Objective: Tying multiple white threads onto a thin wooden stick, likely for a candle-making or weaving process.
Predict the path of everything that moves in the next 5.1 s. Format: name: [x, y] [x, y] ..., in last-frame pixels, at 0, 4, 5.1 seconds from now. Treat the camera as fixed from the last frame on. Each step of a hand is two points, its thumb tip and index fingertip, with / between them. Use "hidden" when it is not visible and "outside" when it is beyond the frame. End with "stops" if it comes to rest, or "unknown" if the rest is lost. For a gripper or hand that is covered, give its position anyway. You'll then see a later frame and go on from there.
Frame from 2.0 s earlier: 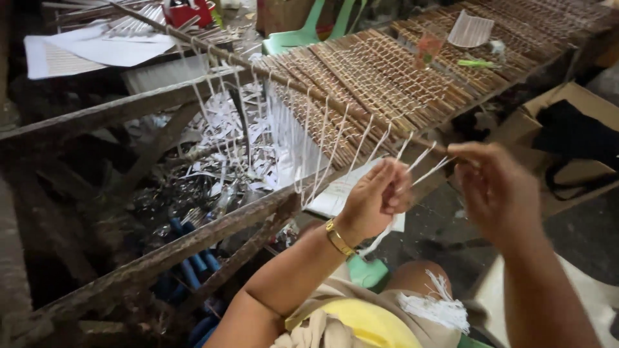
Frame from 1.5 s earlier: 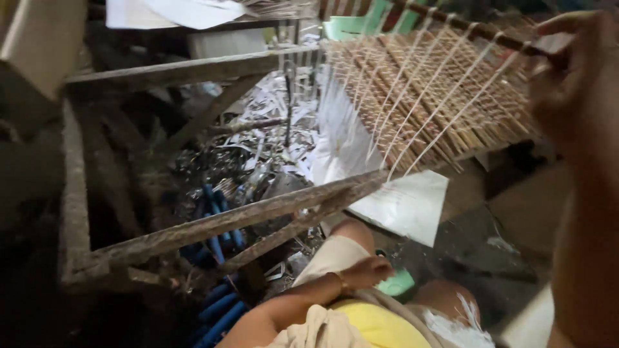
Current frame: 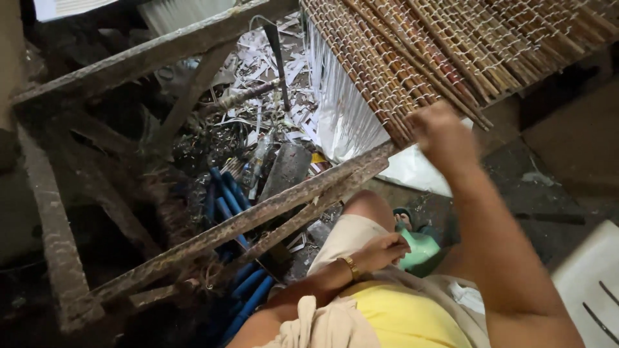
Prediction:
bundle of white threads: [468, 297] [536, 244] outside
left hand: [408, 246]/[408, 249] [540, 245]/[537, 244] outside

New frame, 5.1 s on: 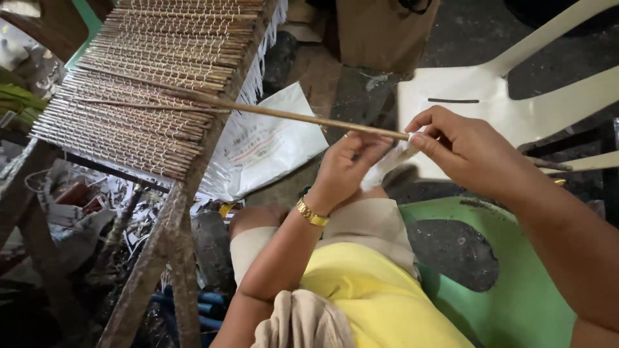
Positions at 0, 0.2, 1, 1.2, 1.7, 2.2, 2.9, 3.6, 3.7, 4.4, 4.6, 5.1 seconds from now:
thin wooden stick: [324, 122] [325, 124] [318, 128] [317, 113] [317, 111] [313, 117] [313, 113] [317, 110] [323, 109] [340, 97] [367, 95] [444, 77]
bundle of white threads: [389, 162] [395, 163] [391, 164] [397, 170] [390, 162] [393, 165] [397, 166] [396, 164] [399, 163] [395, 168] [402, 163] [451, 131]
left hand: [382, 148]/[389, 143] [393, 153]/[391, 140] [378, 149]/[387, 142] [348, 135]/[354, 132] [349, 133]/[365, 130] [376, 138]/[384, 135] [373, 135]/[376, 132] [368, 135]/[373, 128] [358, 137]/[361, 129] [336, 108]/[342, 125] [292, 101]/[296, 103] [278, 105]/[295, 117]
right hand: [415, 138]/[410, 136] [409, 139]/[407, 138] [395, 142]/[414, 144] [402, 133]/[422, 138] [405, 132]/[421, 134] [402, 134]/[418, 135] [410, 131]/[424, 132] [420, 130]/[423, 120] [429, 128]/[423, 118] [418, 121]/[423, 117] [433, 114]/[441, 110] [487, 83]/[497, 80]

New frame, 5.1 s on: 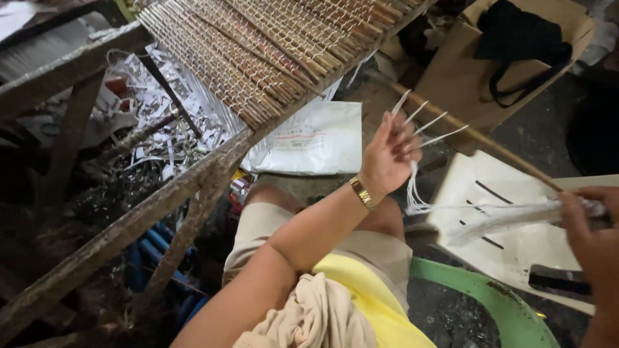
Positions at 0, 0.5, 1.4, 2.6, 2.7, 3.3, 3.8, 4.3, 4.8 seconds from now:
thin wooden stick: [527, 169] [543, 174] [481, 172] [457, 167] [456, 160] [449, 153] [445, 154] [454, 159] [452, 135]
bundle of white threads: [508, 217] [521, 232] [480, 226] [472, 230] stops
left hand: [387, 114]/[394, 132] [410, 160]/[416, 156] [482, 185]/[486, 199] [480, 187]/[488, 184] [485, 207]/[483, 204] [472, 182]/[480, 198] [487, 214]/[481, 207] [440, 164]/[454, 165] [467, 162]/[459, 180]
right hand: [565, 194]/[574, 196] [580, 203]/[590, 207] [526, 208]/[531, 210] [524, 209]/[517, 205] [522, 209]/[515, 205] [523, 208]/[514, 205] [515, 208]/[512, 206] [519, 210]/[514, 208] [519, 203]/[515, 200]

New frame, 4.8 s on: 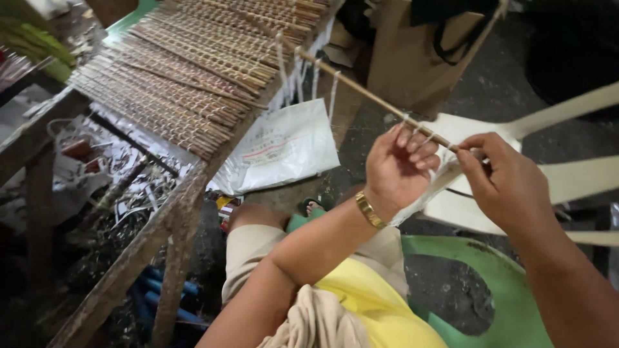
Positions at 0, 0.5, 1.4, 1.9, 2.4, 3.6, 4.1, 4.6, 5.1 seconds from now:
thin wooden stick: [387, 106] [384, 102] [412, 96] [348, 85] [327, 80] [321, 85] [332, 99] [330, 75] [351, 80]
bundle of white threads: [430, 189] [429, 181] [461, 176] [437, 178] [444, 180] [452, 177] [447, 185] [433, 184] [449, 174]
left hand: [402, 129]/[400, 148] [382, 117]/[388, 135] [397, 166]/[406, 165] [447, 153]/[448, 134] [456, 166]/[460, 162] [453, 167]/[456, 165] [417, 147]/[423, 141] [399, 127]/[397, 147] [371, 129]/[383, 148]
right hand: [463, 153]/[462, 151] [466, 153]/[456, 144] [512, 145]/[505, 132] [488, 147]/[481, 140] [479, 149]/[475, 148] [474, 147]/[472, 158] [496, 153]/[475, 140] [466, 150]/[463, 148] [483, 140]/[489, 136]

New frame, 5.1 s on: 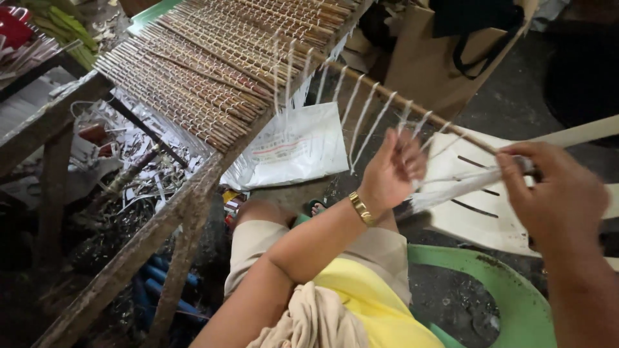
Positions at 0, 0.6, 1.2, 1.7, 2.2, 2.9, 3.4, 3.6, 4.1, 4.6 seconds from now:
thin wooden stick: [372, 84] [364, 94] [340, 68] [337, 66] [322, 86] [113, 73] [197, 99] [182, 92] [143, 76] [114, 93]
bundle of white threads: [462, 186] [458, 196] [444, 199] [450, 197] [442, 201] [416, 227] [362, 232] stops
left hand: [389, 134]/[399, 154] [449, 158]/[463, 163] [441, 142]/[448, 147] [475, 179]/[471, 170] [445, 151]/[453, 150] [230, 93]/[256, 94] [268, 116]/[274, 118] [303, 137]/[315, 128] [297, 124]/[309, 119] [235, 144]/[259, 162]
right hand: [501, 154]/[507, 150] [503, 174]/[498, 163] [492, 160]/[486, 154] [492, 162]/[483, 153] [473, 172]/[471, 167] [358, 227]/[360, 225] [340, 142]/[331, 120] [356, 156]/[312, 126] [358, 132]/[337, 119] [316, 108]/[280, 103]

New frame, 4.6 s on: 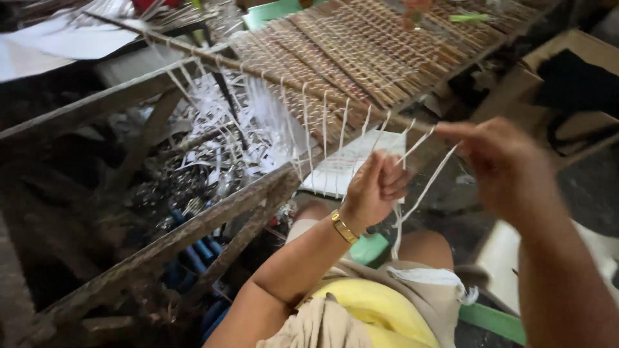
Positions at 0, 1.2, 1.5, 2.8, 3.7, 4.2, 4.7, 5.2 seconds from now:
thin wooden stick: [266, 75] [274, 82] [273, 86] [275, 97] hidden hidden hidden hidden
bundle of white threads: [430, 277] [430, 277] [430, 277] [430, 277] [425, 270] [424, 264] [462, 210] [514, 249]
thin wooden stick: hidden hidden hidden hidden hidden hidden [518, 243] [565, 240]
left hand: [375, 155]/[385, 178] [356, 233]/[356, 236] [357, 234]/[357, 237] [361, 245]/[360, 247] [384, 258]/[383, 261] [387, 252]/[387, 257] [455, 207]/[460, 211] [516, 196]/[525, 197]
right hand: [471, 147]/[441, 132] [321, 137]/[312, 128] [316, 144]/[310, 138] unknown

